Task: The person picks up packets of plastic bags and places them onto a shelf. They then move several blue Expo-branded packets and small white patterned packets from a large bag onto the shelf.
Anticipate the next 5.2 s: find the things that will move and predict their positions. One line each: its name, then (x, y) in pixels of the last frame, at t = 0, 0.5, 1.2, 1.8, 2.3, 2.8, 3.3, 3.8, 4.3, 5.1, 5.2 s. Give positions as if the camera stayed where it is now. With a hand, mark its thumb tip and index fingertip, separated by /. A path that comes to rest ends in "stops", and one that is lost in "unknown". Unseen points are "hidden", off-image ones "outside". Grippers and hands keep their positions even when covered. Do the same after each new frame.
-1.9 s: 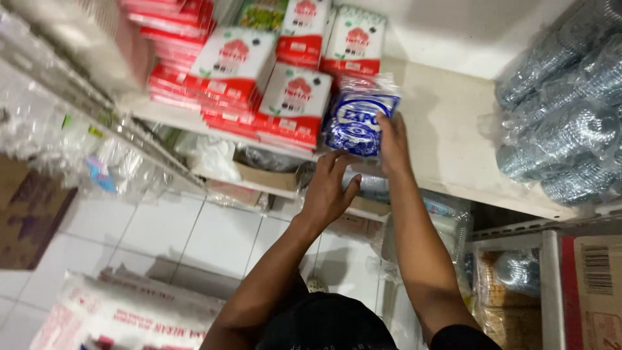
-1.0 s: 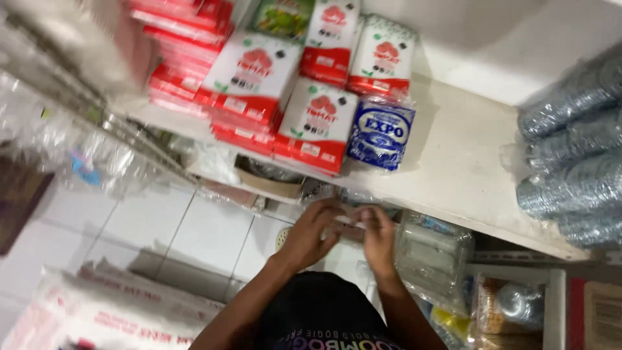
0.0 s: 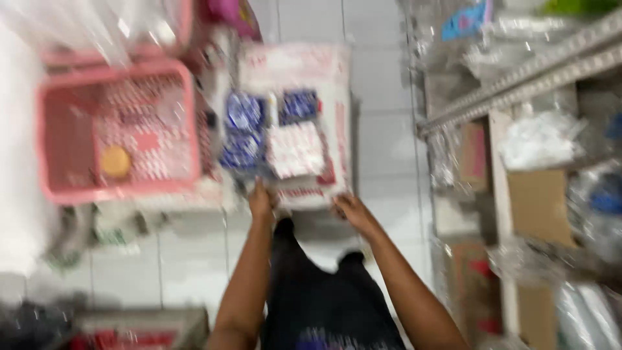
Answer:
blue Expo packet: (243, 151) (242, 145) (425, 217) outside outside outside stops
blue Expo packet: (245, 111) (245, 111) (245, 111) (245, 111) (245, 111) (245, 111) (245, 111) (245, 111) (267, 106) (389, 195) (411, 197)
left hand: (261, 180)/(267, 185) (257, 166)/(261, 176) (393, 210)/(383, 215) outside outside outside (465, 225)/(461, 215) (310, 175)/(311, 176) (282, 127)/(289, 134) (387, 197)/(378, 189) (401, 197)/(393, 181)
right hand: (336, 196)/(332, 200) (296, 184)/(293, 189) (420, 228)/(413, 221) outside outside outside (496, 237)/(480, 230) (379, 185)/(373, 186) (311, 150)/(306, 153) (415, 188)/(413, 179) (434, 194)/(431, 184)

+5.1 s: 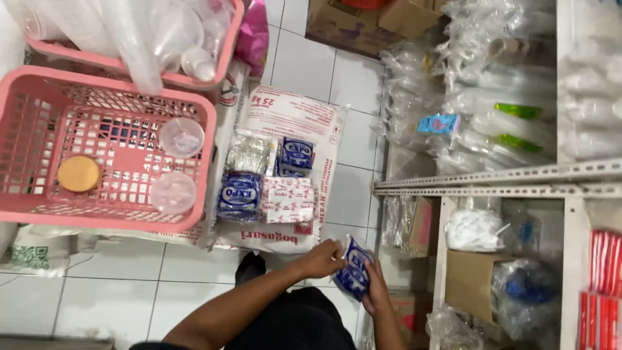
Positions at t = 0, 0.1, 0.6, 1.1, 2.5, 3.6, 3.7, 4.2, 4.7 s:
blue Expo packet: (355, 269) (374, 274) outside outside outside stops
blue Expo packet: (239, 196) (239, 196) (239, 196) (239, 196) (239, 196) (239, 196) (239, 196) (234, 198) (232, 244)
left hand: (346, 267)/(338, 258) (360, 270)/(353, 253) outside/(566, 333) outside outside/(454, 345) (252, 220)/(256, 220) (246, 209)/(251, 216) (239, 217)/(239, 228) (232, 255)/(235, 254)
right hand: (369, 261)/(366, 252) (385, 270)/(381, 259) outside outside outside (371, 296)/(365, 286) (363, 292)/(359, 283) (338, 276)/(338, 272) (300, 255)/(299, 244)

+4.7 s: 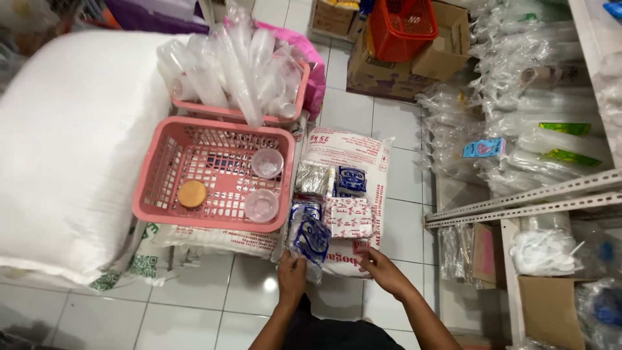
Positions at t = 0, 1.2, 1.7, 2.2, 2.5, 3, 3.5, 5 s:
blue Expo packet: (311, 239) outside outside outside outside stops
blue Expo packet: (303, 211) (303, 211) (303, 211) (303, 211) (303, 211) (303, 211) (303, 211) (286, 233)
left hand: (302, 257)/(304, 258) outside outside outside outside outside (394, 341)/(391, 336) (286, 249)/(291, 254)
right hand: (358, 258)/(356, 252) outside outside outside outside outside outside/(444, 348) (339, 299)/(334, 302)

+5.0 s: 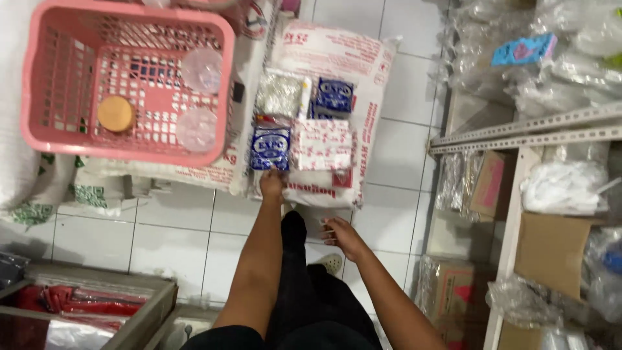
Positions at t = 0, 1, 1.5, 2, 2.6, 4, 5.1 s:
blue Expo packet: (270, 148) outside outside outside outside hidden hidden
blue Expo packet: hidden hidden hidden hidden hidden (296, 160) (410, 276)
left hand: (274, 165)/(280, 171) outside outside outside (532, 296)/(532, 289) (288, 181)/(293, 186) (388, 273)/(391, 269)
right hand: (328, 220)/(323, 222) outside outside outside (553, 329)/(538, 313) (305, 214)/(300, 215) (421, 284)/(403, 270)

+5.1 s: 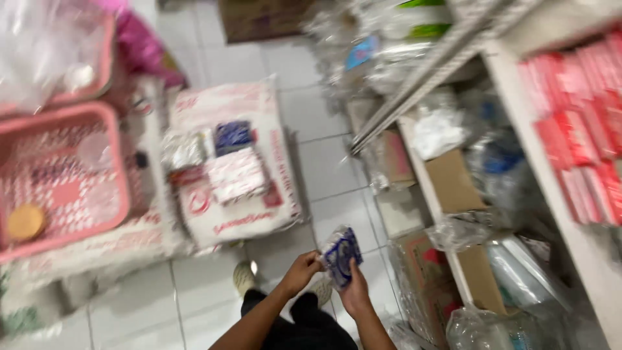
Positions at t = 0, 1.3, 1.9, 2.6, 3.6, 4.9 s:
blue Expo packet: (341, 257) outside outside stops
blue Expo packet: (232, 135) (232, 135) (232, 135) (232, 135) (243, 138) (330, 155)
left hand: (322, 262)/(327, 260) outside outside (290, 210)/(287, 207) (243, 158)/(223, 150) (321, 161)/(312, 153)
right hand: (356, 261)/(341, 259) outside outside (358, 202)/(351, 205) (268, 150)/(270, 160) (336, 158)/(332, 159)

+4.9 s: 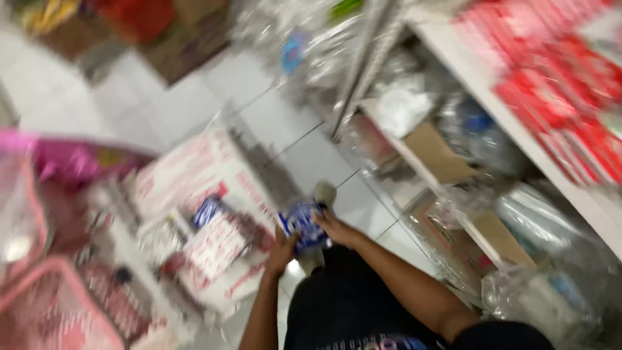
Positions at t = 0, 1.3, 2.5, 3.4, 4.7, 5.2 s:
blue Expo packet: (305, 225) outside hidden hidden hidden outside
blue Expo packet: (209, 211) (209, 211) (209, 211) (248, 239) (352, 235) outside
left hand: (299, 232)/(289, 218) outside (313, 258)/(307, 251) (255, 248)/(239, 256) (347, 242)/(331, 219) (610, 205)/(608, 153)
right hand: (315, 216)/(314, 209) outside (340, 245)/(335, 244) (253, 230)/(262, 233) (366, 234)/(364, 228) outside

